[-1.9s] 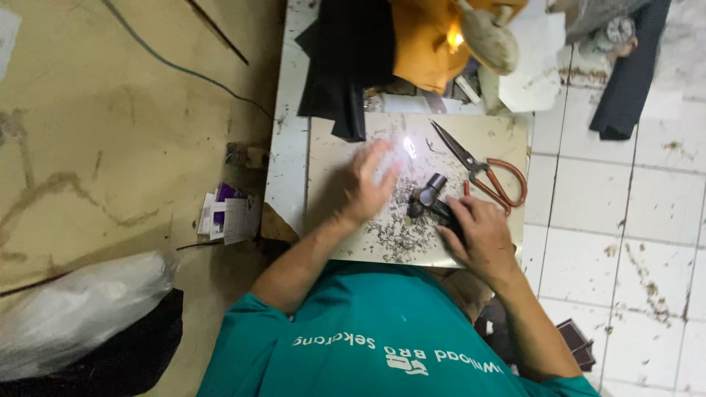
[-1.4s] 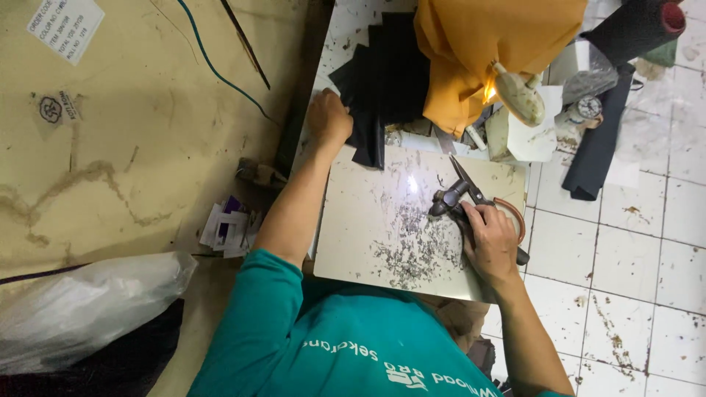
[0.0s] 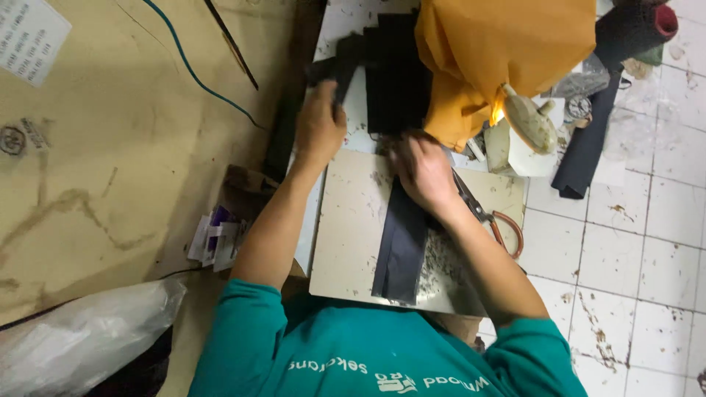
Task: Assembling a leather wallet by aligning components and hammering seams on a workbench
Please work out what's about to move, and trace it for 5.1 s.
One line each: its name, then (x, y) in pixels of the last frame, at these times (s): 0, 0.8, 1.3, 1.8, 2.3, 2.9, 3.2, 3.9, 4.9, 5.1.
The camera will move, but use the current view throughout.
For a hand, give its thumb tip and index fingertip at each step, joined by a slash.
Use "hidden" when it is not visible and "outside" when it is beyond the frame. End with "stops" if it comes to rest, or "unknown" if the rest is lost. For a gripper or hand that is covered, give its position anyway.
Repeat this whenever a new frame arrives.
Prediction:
black leather card-slot wallet panel: hidden hidden (482, 256) (561, 281) (484, 301) (404, 296) (404, 288) (400, 284) stops
black wallet outer panel with glossy lining: (402, 240) (402, 237) (402, 237) (397, 241) (389, 257) (382, 282) (383, 280) hidden hidden hidden
folded black leather strip: (342, 75) (330, 62) (349, 125) (349, 125) (349, 125) (349, 125) (349, 125) hidden hidden hidden
left hand: (338, 107)/(335, 84) (355, 94)/(352, 69) (470, 247)/(474, 244) (392, 291)/(390, 243) (367, 292)/(378, 280) (377, 279)/(379, 261) (372, 269)/(375, 257) (372, 271)/(371, 252) (371, 268)/(379, 242) (371, 268)/(378, 243)
right hand: (388, 153)/(402, 143) (411, 166)/(414, 158) (493, 264)/(498, 261) (563, 290)/(579, 286) (485, 266)/(478, 249) (411, 274)/(414, 260) (408, 266)/(413, 253) (403, 265)/(408, 248) (401, 264)/(406, 247) (401, 261)/(406, 242)

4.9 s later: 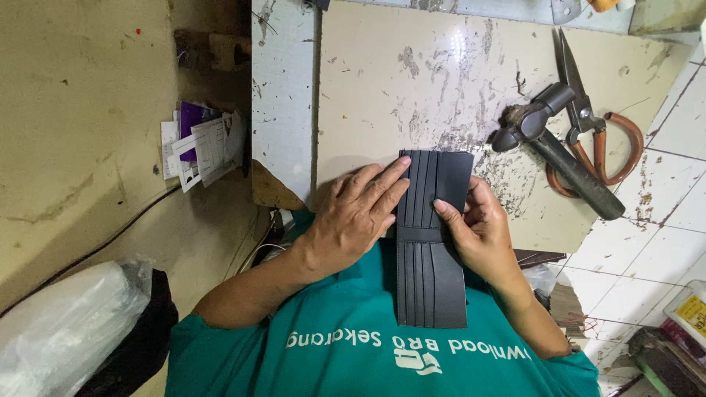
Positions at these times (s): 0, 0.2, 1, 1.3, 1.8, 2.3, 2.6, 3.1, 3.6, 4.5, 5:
black-handled hammer: (554, 152) (554, 152) (554, 152) (554, 152) (554, 152) (554, 152) (554, 152) (564, 156) (491, 248) (511, 193) (494, 181)
left hand: (394, 215)/(406, 182) (394, 213)/(405, 183) (400, 215)/(424, 179) (384, 199)/(418, 174) (399, 206)/(419, 176) (406, 211)/(417, 178) (433, 215)/(446, 185) (431, 213)/(446, 180) (433, 214)/(447, 182) (440, 214)/(441, 186) (439, 213)/(440, 186)
right hand: (436, 204)/(446, 178) (437, 204)/(449, 174) (445, 219)/(454, 187) (444, 219)/(452, 189) (441, 218)/(449, 190) (444, 221)/(448, 188) (450, 222)/(448, 190) (569, 140)/(560, 125) (484, 250)/(492, 229) (496, 198)/(502, 172) (470, 181)/(478, 151)

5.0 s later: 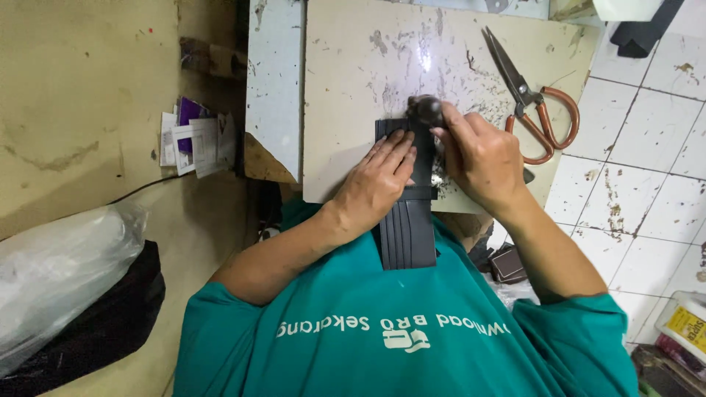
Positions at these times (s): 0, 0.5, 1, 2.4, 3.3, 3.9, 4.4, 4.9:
black-handled hammer: (458, 132) (430, 132) (475, 140) (529, 119) (517, 121) stops
black leather card-slot wallet panel: (407, 193) (406, 194) (407, 195) (399, 160) (405, 168) (411, 185) (418, 189) (400, 202)
black wallet outer panel with glossy lining: hidden hidden hidden hidden (404, 159) (411, 162) (408, 138) (403, 154)
left hand: (416, 177)/(415, 149) (417, 175)/(418, 149) (385, 213)/(371, 217) (333, 134)/(322, 102) (361, 152)/(371, 148) (401, 174)/(424, 139) (418, 98)/(437, 72) (399, 143)/(391, 49)
right hand: (437, 131)/(441, 103) (416, 136)/(416, 108) (461, 141)/(461, 117) (513, 113)/(529, 91) (399, 154)/(410, 152) (418, 182)/(429, 182) (468, 165)/(465, 152) (433, 187)/(410, 183)

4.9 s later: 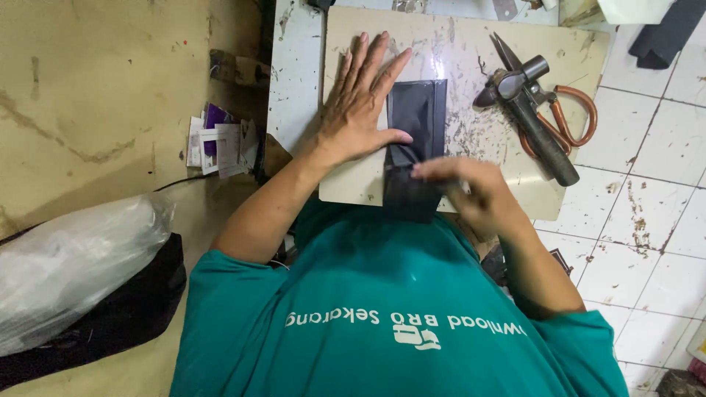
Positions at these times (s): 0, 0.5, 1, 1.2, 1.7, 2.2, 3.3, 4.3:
black leather card-slot wallet panel: (411, 198) (412, 195) (412, 191) (421, 177) (420, 180) (421, 174) (421, 171) (416, 175)
black wallet outer panel with glossy lining: (415, 151) (424, 157) (425, 136) (430, 125) (423, 128) (425, 119) hidden hidden
left hand: (412, 143)/(405, 52) (423, 149)/(400, 68) (391, 162)/(396, 138) (370, 208)/(399, 214) (400, 242)/(408, 228) (399, 129)/(400, 122) (408, 119)/(403, 113) (408, 117)/(406, 110)
right hand: (444, 182)/(421, 177) (444, 207)/(428, 198) (438, 172)/(429, 167) (434, 158)/(437, 155) (440, 167)/(432, 160) (441, 153)/(443, 132) (436, 146)/(440, 119) (444, 150)/(440, 126)

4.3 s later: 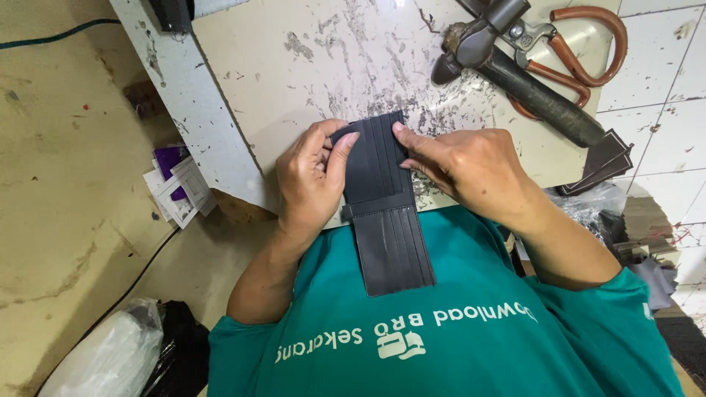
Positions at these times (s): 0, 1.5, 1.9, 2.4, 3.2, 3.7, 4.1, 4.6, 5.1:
black-handled hammer: (511, 77) (511, 77) (511, 77) (511, 77) (476, 124) (451, 150) (412, 159) (368, 178) (372, 222)
left hand: (349, 134)/(345, 125) (343, 147)/(314, 123) (351, 172)/(341, 148) (356, 203)/(349, 145) (400, 183)/(391, 148) (401, 183)/(392, 149) (399, 186)/(390, 153) (431, 254)/(399, 195) (420, 288)/(403, 224)
right hand: (408, 158)/(396, 125) (394, 164)/(389, 134) (378, 168)/(382, 131) (381, 185)/(390, 133) (455, 135)/(456, 102) (441, 155)/(432, 117) (398, 160)/(384, 122) (359, 175)/(337, 144) (365, 212)/(348, 188)

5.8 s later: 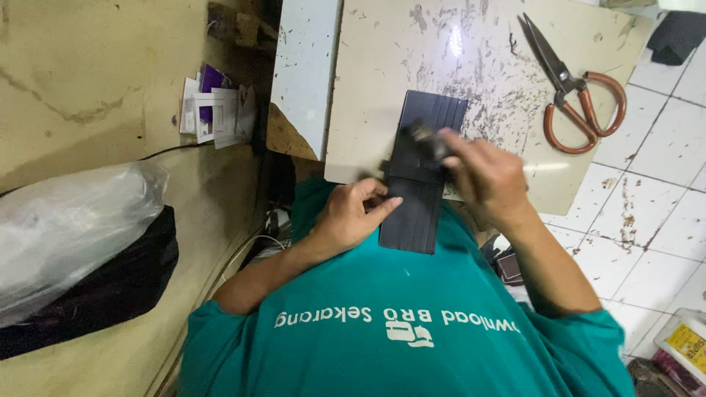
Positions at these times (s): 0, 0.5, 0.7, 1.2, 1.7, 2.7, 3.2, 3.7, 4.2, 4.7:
black-handled hammer: (455, 160) (542, 144) (567, 148) stops
black leather card-slot wallet panel: (419, 173) (436, 147) (424, 156) (429, 153) (444, 151) (490, 133) (456, 136) (469, 158) stops
black wallet outer panel with glossy lining: hidden (442, 138) (426, 147) (423, 143) (445, 146) (501, 104) (458, 129) (477, 153) (477, 162) (478, 159)
left hand: (394, 202)/(385, 196) (384, 152)/(389, 157) (399, 157)/(403, 157) (418, 164)/(429, 160) (435, 156)/(444, 157) (399, 147)/(408, 131) (406, 150)/(428, 122) (457, 237)/(454, 123) (472, 241)/(471, 126) (474, 263)/(465, 131)
right hand: (449, 161)/(443, 136) (552, 159)/(569, 125) (449, 180)/(465, 152) (440, 166)/(439, 160) (454, 161)/(454, 158) (513, 148)/(552, 115) (480, 178)/(497, 136) (461, 209)/(502, 125) (438, 226)/(494, 127) (440, 219)/(501, 128)

